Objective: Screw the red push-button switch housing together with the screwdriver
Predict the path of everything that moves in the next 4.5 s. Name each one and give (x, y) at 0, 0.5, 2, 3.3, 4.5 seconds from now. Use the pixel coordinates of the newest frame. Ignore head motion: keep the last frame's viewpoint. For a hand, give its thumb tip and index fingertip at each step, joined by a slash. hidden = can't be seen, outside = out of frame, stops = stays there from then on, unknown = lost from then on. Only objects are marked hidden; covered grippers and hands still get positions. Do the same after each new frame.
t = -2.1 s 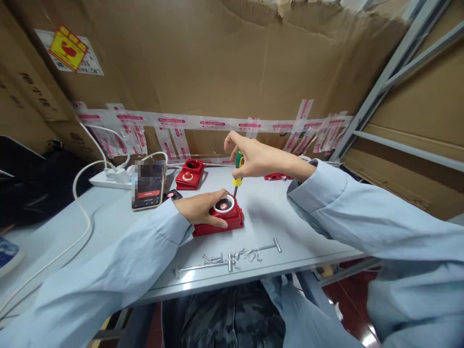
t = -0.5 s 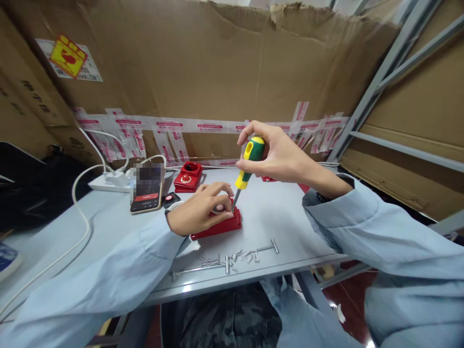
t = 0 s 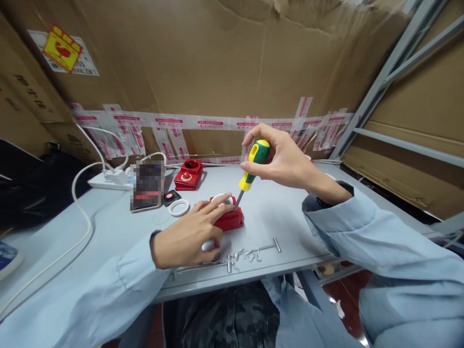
green and yellow screwdriver: (249, 174) (249, 168) (245, 180) (232, 188) (244, 194)
red housing cover with white ring: (227, 211) (219, 212) (223, 201) stops
red housing base: (229, 224) (219, 228) stops
black plate with red push button: (221, 205) (221, 205) (224, 191) stops
left hand: (220, 247)/(217, 248) (211, 235)/(217, 228) (225, 226)/(231, 180) (224, 226)/(230, 185) (225, 226)/(231, 181)
right hand: (244, 166)/(247, 150) (242, 158)/(248, 144) (235, 172)/(242, 167) (227, 188)/(226, 182) (225, 176)/(230, 164)

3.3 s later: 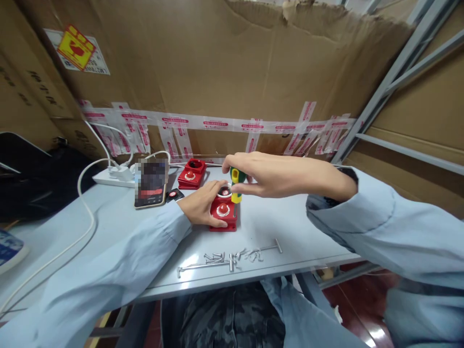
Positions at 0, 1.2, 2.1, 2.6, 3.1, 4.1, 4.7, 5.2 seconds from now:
green and yellow screwdriver: (236, 188) (248, 194) (240, 194) (240, 193) (238, 181) (234, 181) (236, 181) (239, 181)
left hand: (227, 226)/(234, 185) (227, 226)/(235, 181) (243, 202)/(247, 200) (242, 201)/(247, 194) (238, 197)/(240, 199) (241, 201)/(240, 186) (239, 198)/(241, 194) (241, 204)/(237, 198)
right hand: (232, 187)/(231, 181) (230, 175)/(235, 164) (224, 177)/(213, 163) (222, 173)/(215, 157) (232, 182)/(225, 171) (228, 180)/(233, 176) (231, 183)/(233, 172) (233, 183)/(230, 168)

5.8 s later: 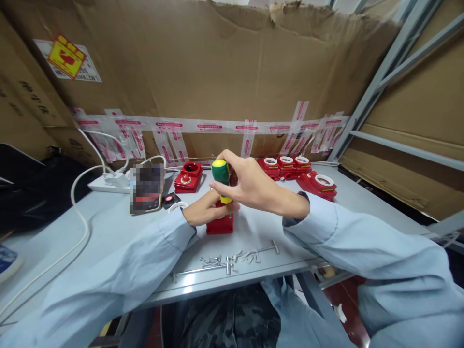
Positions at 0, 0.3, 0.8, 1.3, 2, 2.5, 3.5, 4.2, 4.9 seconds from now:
green and yellow screwdriver: (223, 184) (237, 182) (246, 178) (263, 177) (228, 186) (228, 191) (222, 198) stops
red housing cover with white ring: (220, 213) (221, 206) (221, 208) (218, 203) (220, 205) (223, 206) hidden hidden (226, 212)
red housing base: (220, 230) (220, 229) (220, 228) (220, 227) (223, 226) (229, 226) hidden hidden (231, 228)
left hand: (239, 207)/(234, 207) (230, 220)/(232, 214) (229, 210)/(230, 210) (204, 256)/(207, 258) (214, 226)/(222, 181) (223, 229)/(226, 185) unknown
right hand: (214, 183)/(221, 173) (232, 180)/(231, 168) (241, 174)/(241, 162) (260, 165)/(268, 153) (221, 183)/(224, 168) (221, 187)/(223, 172) (209, 186)/(221, 182) (212, 193)/(211, 180) (218, 196)/(198, 182)

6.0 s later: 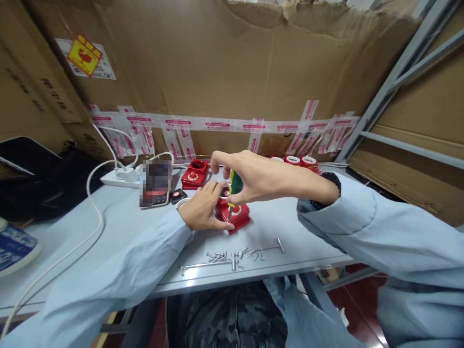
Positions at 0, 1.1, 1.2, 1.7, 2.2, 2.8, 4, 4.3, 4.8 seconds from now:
green and yellow screwdriver: (234, 193) (228, 190) (230, 189) (237, 189) (238, 189) (250, 178) (248, 201) (253, 195) (261, 188)
red housing cover with white ring: (233, 209) hidden hidden (234, 209) (235, 210) (234, 205) (233, 201) (231, 195) (238, 181)
red housing base: (236, 225) hidden hidden (238, 224) (238, 225) (238, 225) (235, 212) stops
small silver screw: hidden hidden hidden hidden hidden (233, 208) (206, 244) stops
right hand: (232, 195)/(215, 176) (223, 187)/(217, 174) (225, 185)/(218, 171) (230, 185)/(227, 165) (228, 188)/(226, 162) (242, 169)/(245, 138) (231, 222)/(236, 186) (237, 212)/(239, 184) (242, 199)/(246, 176)

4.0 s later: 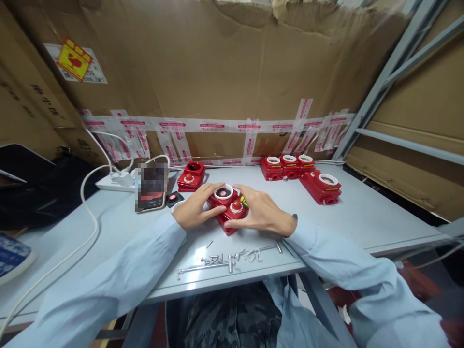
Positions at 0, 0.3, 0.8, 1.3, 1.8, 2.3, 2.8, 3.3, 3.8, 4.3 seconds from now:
green and yellow screwdriver: (244, 202) (249, 196) (256, 188) (259, 186) (264, 180) (265, 180) (259, 184) stops
red housing cover with white ring: (228, 202) (227, 196) (233, 182) (235, 179) (244, 172) (244, 172) (239, 177) stops
black plate with red push button: (223, 192) (223, 192) (223, 192) (223, 192) (224, 197) (185, 182) (175, 193) (182, 197) (178, 198) (178, 198)
left hand: (225, 208)/(227, 184) (216, 204)/(216, 182) (185, 257)/(190, 248) (195, 260)/(195, 264) (228, 207)/(234, 189) (200, 193)/(200, 176) (188, 200)/(185, 188) (199, 197)/(203, 195) (231, 208)/(230, 202) (184, 192)/(176, 193)
right hand: (227, 224)/(232, 187) (232, 213)/(234, 185) (236, 200)/(241, 177) (238, 198)/(243, 174) (245, 189)/(251, 167) (244, 189)/(251, 168) (241, 195)/(246, 172) stops

